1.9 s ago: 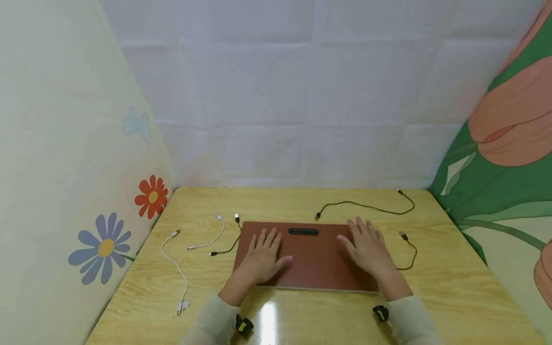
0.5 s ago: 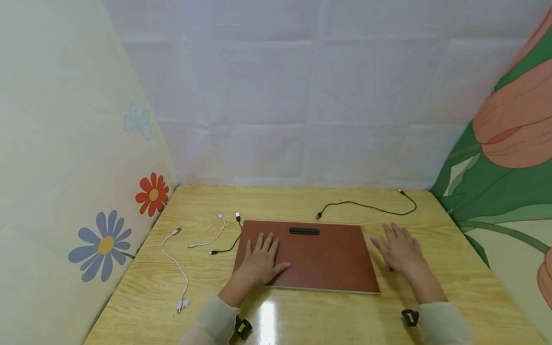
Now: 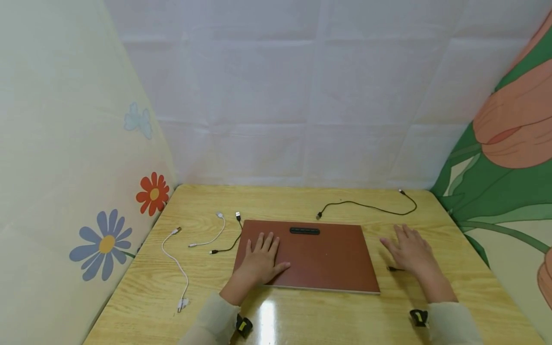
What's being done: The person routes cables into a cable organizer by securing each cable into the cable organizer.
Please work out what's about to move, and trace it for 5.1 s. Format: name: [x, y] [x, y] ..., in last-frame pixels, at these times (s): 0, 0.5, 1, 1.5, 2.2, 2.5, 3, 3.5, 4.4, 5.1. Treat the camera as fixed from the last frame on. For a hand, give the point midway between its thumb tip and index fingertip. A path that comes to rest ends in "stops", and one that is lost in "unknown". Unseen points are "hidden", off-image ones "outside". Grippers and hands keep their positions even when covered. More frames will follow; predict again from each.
short black USB cable: [397, 269] [397, 269] [397, 269] [397, 269] [415, 264] [415, 261] [414, 259] [412, 252] [403, 225] [379, 231]
right hand: [393, 234] [401, 236] [408, 237] [412, 239] stops

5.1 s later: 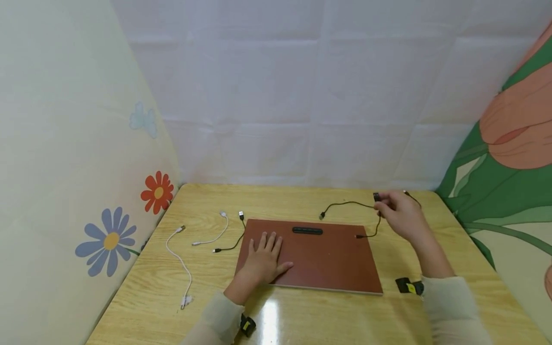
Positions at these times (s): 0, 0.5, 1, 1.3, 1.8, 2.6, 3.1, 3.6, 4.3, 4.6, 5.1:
short black USB cable: [378, 223] [364, 224] [350, 228] [344, 231] [336, 238] [328, 238] [322, 240] [320, 239] [319, 244] stops
right hand: [381, 200] [365, 202] [349, 207] [342, 211] [332, 217] [327, 220] [321, 218] [322, 216] [325, 218] [325, 221] [323, 226]

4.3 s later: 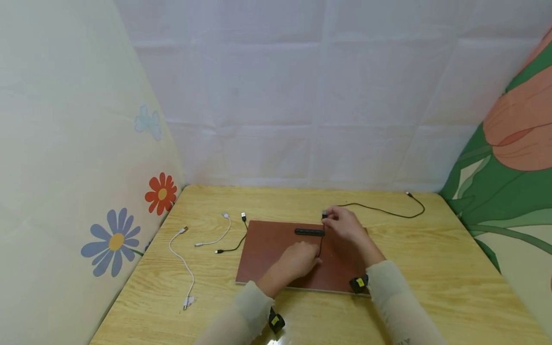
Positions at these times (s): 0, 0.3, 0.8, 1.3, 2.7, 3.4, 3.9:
left hand: [321, 265] [322, 268] [324, 269] [324, 267] [322, 275] [314, 274] [291, 256]
right hand: [326, 219] [326, 223] [325, 227] [324, 227] [323, 227] [323, 228] [325, 234]

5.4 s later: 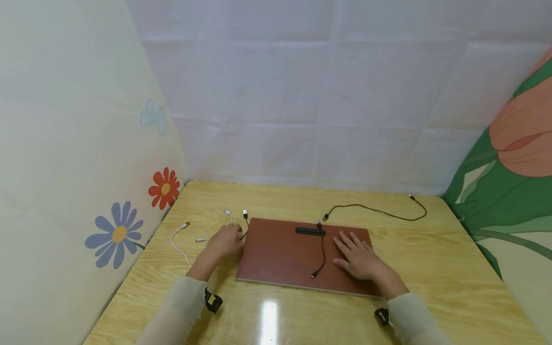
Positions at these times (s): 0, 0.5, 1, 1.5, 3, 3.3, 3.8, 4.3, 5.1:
short black USB cable: [245, 234] [245, 234] [245, 233] [245, 231] [254, 219] [263, 221] [272, 222] [279, 222] [288, 223]
left hand: [241, 238] [241, 239] [240, 242] [240, 242] [254, 223] [262, 226] [271, 226] [278, 226] [290, 227]

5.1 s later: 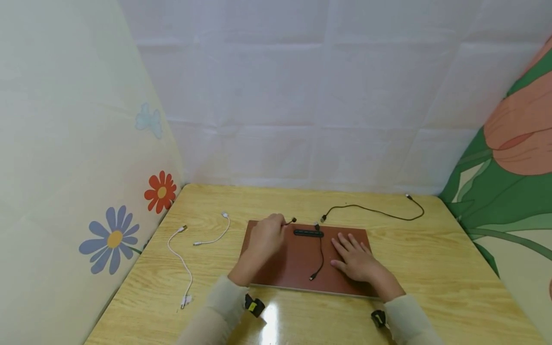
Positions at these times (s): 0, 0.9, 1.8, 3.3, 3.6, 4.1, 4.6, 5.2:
short black USB cable: [285, 224] [296, 225] [302, 226] [312, 234] stops
left hand: [288, 229] [298, 231] [304, 233] [312, 249] [313, 247] [311, 254] [313, 260] [312, 259]

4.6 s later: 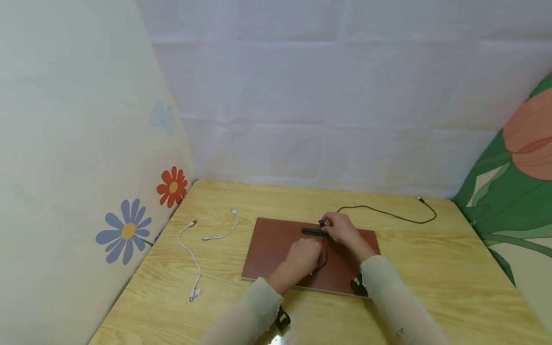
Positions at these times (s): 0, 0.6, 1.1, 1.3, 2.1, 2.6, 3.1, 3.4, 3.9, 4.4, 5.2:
short black USB cable: [323, 238] [321, 238] [320, 240] [321, 241] [319, 245] [319, 246] [320, 248] stops
left hand: [320, 259] [319, 259] [321, 255] [321, 259] [315, 268] [311, 271] [310, 271] [309, 270] [301, 256] [290, 245] [269, 236]
right hand: [325, 227] [323, 228] [324, 227] [324, 227] [322, 227] [323, 226] [342, 225] [348, 233] [346, 236] [345, 245] [344, 246]

